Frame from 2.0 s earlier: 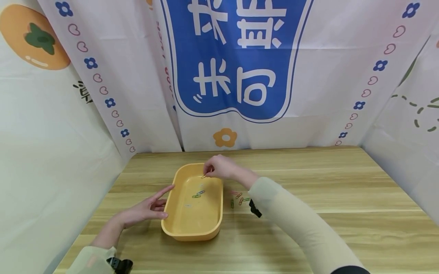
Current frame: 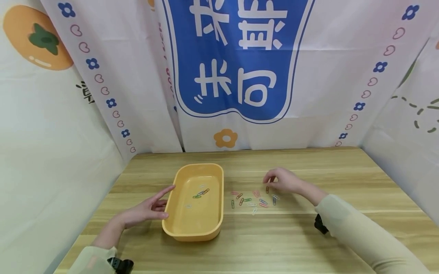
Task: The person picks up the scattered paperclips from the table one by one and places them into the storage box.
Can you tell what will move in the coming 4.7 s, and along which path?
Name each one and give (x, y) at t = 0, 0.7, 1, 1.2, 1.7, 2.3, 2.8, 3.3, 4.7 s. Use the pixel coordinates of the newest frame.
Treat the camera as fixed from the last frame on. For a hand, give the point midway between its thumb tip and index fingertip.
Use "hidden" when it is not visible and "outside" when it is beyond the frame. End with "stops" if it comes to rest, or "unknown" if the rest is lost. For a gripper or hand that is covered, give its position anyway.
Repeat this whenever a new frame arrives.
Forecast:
red paperclip: (267, 190) (267, 190) (264, 189) (263, 189) (264, 189) (264, 189) (264, 189) (263, 188) (233, 169)
right hand: (260, 184) (260, 188) (260, 189) (260, 189) (260, 188) (261, 188) (261, 189) (260, 187) (228, 169)

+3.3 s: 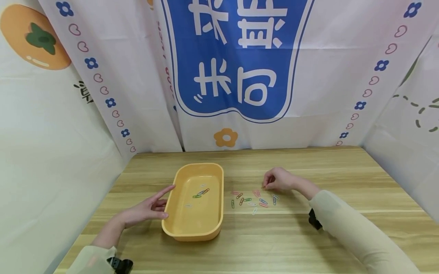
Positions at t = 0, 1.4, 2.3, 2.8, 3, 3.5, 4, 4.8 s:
red paperclip: (263, 188) (232, 169) (205, 174) (207, 191) stops
right hand: (260, 187) (228, 169) (200, 174) (200, 174) (205, 172) (232, 172) (259, 181) (271, 190)

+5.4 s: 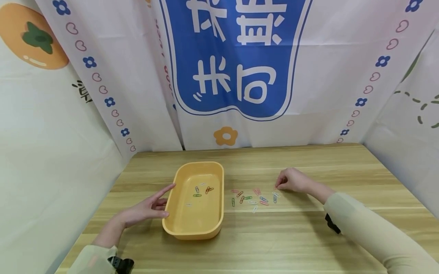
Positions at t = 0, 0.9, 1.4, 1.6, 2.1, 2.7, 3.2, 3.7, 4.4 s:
pink paperclip: (276, 188) (274, 185) (269, 169) (264, 170) (248, 166) (223, 165) (207, 171) (202, 174) (203, 192)
right hand: (271, 187) (268, 182) (263, 170) (259, 170) (243, 165) (217, 164) (201, 170) (197, 172) (220, 168)

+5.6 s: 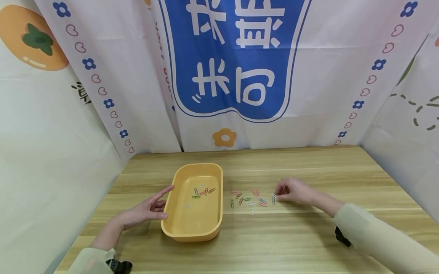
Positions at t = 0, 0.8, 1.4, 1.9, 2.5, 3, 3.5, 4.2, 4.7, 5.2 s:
white paperclip: (275, 196) (275, 196) (274, 196) (274, 195) (271, 183) (263, 177) (237, 172) (205, 171) (198, 172) (204, 186)
right hand: (270, 197) (270, 195) (270, 195) (269, 195) (266, 184) (258, 178) (233, 172) (200, 170) (193, 172) (197, 170)

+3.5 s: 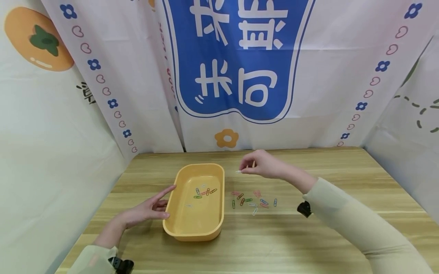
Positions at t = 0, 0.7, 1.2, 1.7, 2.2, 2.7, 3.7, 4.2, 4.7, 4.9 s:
white paperclip: (239, 172) (207, 171) (200, 172) (206, 186) stops
right hand: (235, 172) (202, 170) (195, 172) (199, 170) (222, 171) (248, 181) (268, 201) stops

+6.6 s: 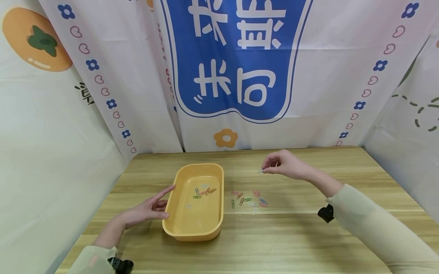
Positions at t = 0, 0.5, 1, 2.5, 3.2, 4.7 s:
blue paperclip: (261, 171) (239, 167) (213, 171) (204, 201) stops
right hand: (257, 172) (235, 167) (208, 171) (205, 169) (239, 183) (259, 207)

